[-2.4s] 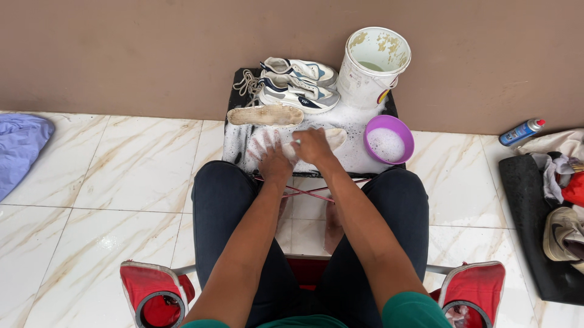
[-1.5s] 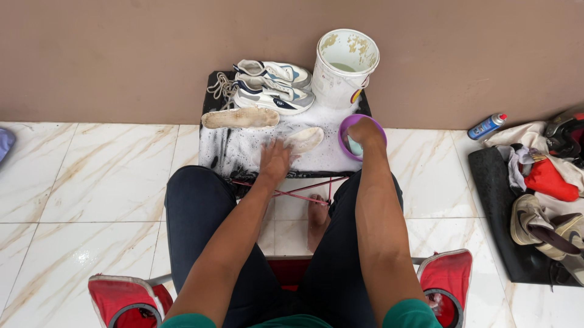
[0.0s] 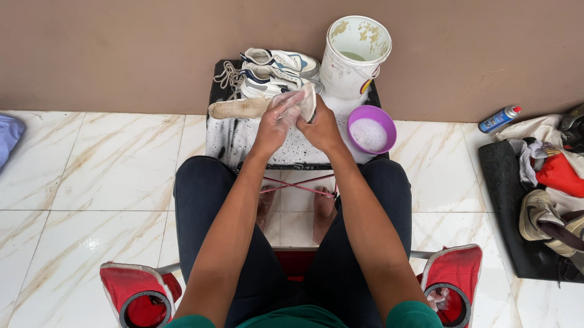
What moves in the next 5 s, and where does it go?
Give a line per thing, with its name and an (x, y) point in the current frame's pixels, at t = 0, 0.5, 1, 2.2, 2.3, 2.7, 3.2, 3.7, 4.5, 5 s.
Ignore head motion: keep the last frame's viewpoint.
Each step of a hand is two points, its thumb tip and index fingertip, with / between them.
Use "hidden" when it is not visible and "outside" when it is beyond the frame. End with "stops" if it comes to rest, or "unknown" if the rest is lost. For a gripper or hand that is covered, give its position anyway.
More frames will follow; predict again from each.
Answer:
white shoe insole: (302, 106) (296, 122) (292, 134) (290, 147) (289, 144) (287, 144) (285, 145) (290, 139) (288, 141) (285, 143)
left hand: (299, 109)/(302, 93) (294, 108)/(289, 107) (294, 110)/(285, 105) (288, 141)/(273, 119) (282, 147)/(272, 127) (274, 140)/(272, 137) (277, 140)/(275, 139) stops
right hand: (295, 114)/(303, 102) (298, 127)/(292, 120) (297, 129)/(295, 127) (303, 141)/(301, 138) (305, 137)/(304, 134) (305, 140)/(303, 142) (287, 163)/(287, 164) (300, 138)/(296, 138) (300, 140)/(298, 138) (290, 151)/(289, 148)

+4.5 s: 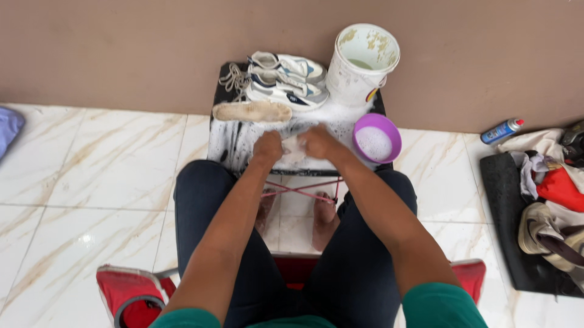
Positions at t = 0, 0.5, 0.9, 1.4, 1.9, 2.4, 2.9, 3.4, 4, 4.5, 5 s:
left hand: (278, 145)/(276, 144) (281, 148)/(276, 144) (282, 147)/(276, 142) (289, 152)/(282, 144) (286, 149)/(286, 148) (287, 155)/(286, 145) (285, 153)/(284, 144) (285, 153)/(281, 143) (283, 153)/(280, 145) (284, 151)/(278, 144) (284, 148)/(277, 148)
right hand: (301, 148)/(300, 145) (291, 159)/(290, 155) (291, 133)/(294, 136) (300, 124)/(298, 129) (288, 144)/(289, 148) (293, 143)/(292, 145) (297, 137)/(297, 140) (299, 140)/(300, 139) (298, 141)/(298, 140) (307, 131)/(308, 133) (313, 141)/(311, 139)

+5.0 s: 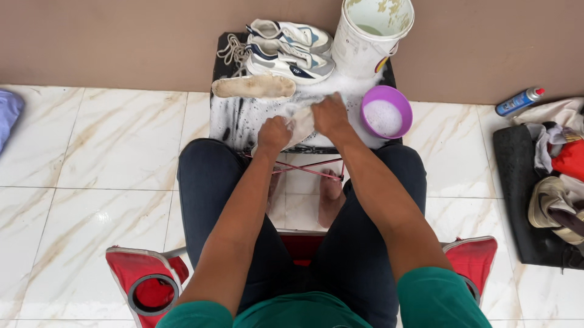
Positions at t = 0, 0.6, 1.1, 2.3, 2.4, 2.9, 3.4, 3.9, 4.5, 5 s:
white shoe insole: (297, 128) (300, 114) (297, 110) (298, 130) (297, 127) (298, 125) (296, 125) (298, 127) (288, 126) (288, 128)
left hand: (288, 125)/(281, 126) (304, 108)/(298, 105) (278, 98)/(273, 101) (286, 127)/(279, 125) (287, 129)/(281, 128) (286, 128)/(280, 124) (284, 131)/(280, 124) (284, 131)/(278, 123) (274, 126)/(267, 123) (269, 127)/(262, 126)
right hand: (318, 117)/(315, 115) (305, 95)/(315, 99) (309, 98)/(318, 90) (304, 117)/(304, 120) (291, 129)/(290, 133) (308, 116)/(308, 117) (310, 111)/(310, 113) (297, 120)/(295, 120) (286, 130)/(287, 132) (311, 110)/(312, 112)

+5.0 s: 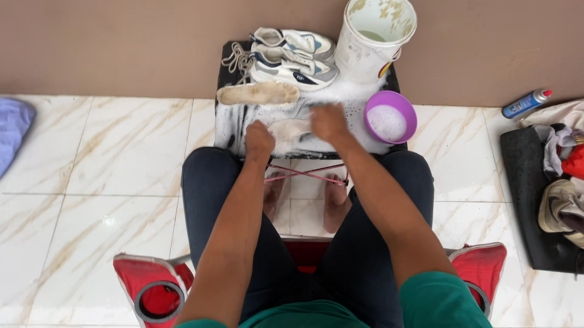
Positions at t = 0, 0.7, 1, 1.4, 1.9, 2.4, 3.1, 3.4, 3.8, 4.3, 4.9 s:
white shoe insole: (288, 132) (292, 127) (296, 124) (296, 123) (290, 123) (280, 132) (279, 133) (278, 129) (276, 130) stops
mint green scrub brush: hidden hidden hidden hidden (361, 107) (336, 110) (299, 114) (301, 112) (289, 116) (293, 114) (273, 126)
purple plastic bowl: (391, 118) (391, 118) (390, 117) (368, 108) stops
left hand: (270, 131)/(262, 130) (272, 129)/(264, 131) (276, 129)/(267, 131) (275, 128)/(268, 130) (271, 126)/(260, 126) (259, 124)/(257, 123) (265, 128)/(260, 127) (268, 128)/(260, 125) (266, 127)/(261, 126) (260, 128)/(257, 128) (257, 128)/(255, 130)
right hand: (311, 115)/(312, 117) (364, 88)/(376, 90) (357, 116)/(376, 104) (345, 125)/(351, 117) (363, 91)/(364, 92) (283, 123)/(293, 119) (291, 115)/(300, 111) (295, 112)/(303, 109) (279, 120)/(286, 116) (285, 115)/(292, 109) (262, 129)/(268, 123)

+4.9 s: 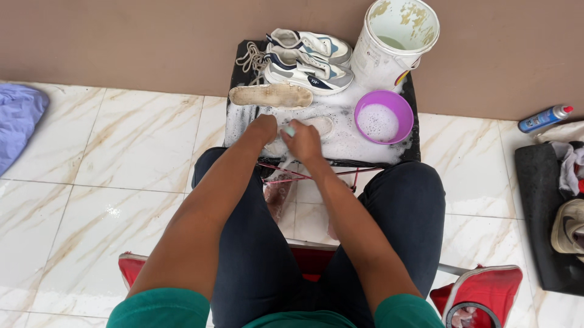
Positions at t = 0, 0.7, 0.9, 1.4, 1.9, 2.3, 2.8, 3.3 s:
white shoe insole: (287, 135) (275, 135) (274, 129) (305, 88) (309, 89) (307, 101) (291, 95) (288, 88)
dirty beige shoe insole: (271, 96) (271, 96) (271, 96) (271, 95) (272, 99) (253, 105) (240, 93) (288, 105)
mint green scrub brush: (290, 132) (328, 149) (329, 149) (329, 149) (329, 149) (329, 149) (329, 149) (336, 152)
left hand: (272, 133)/(271, 134) (238, 110)/(234, 109) (242, 115)/(237, 111) (246, 89)/(237, 79) (254, 95)/(252, 92) (240, 105)/(238, 100) (230, 105)/(226, 98) (276, 102)/(275, 96)
right hand: (278, 134)/(285, 128) (312, 121)/(324, 119) (284, 138)/(300, 125) (312, 97)/(317, 98) (329, 93)/(330, 90) (330, 109)/(329, 102) (310, 91)/(308, 86) (320, 151)/(330, 125)

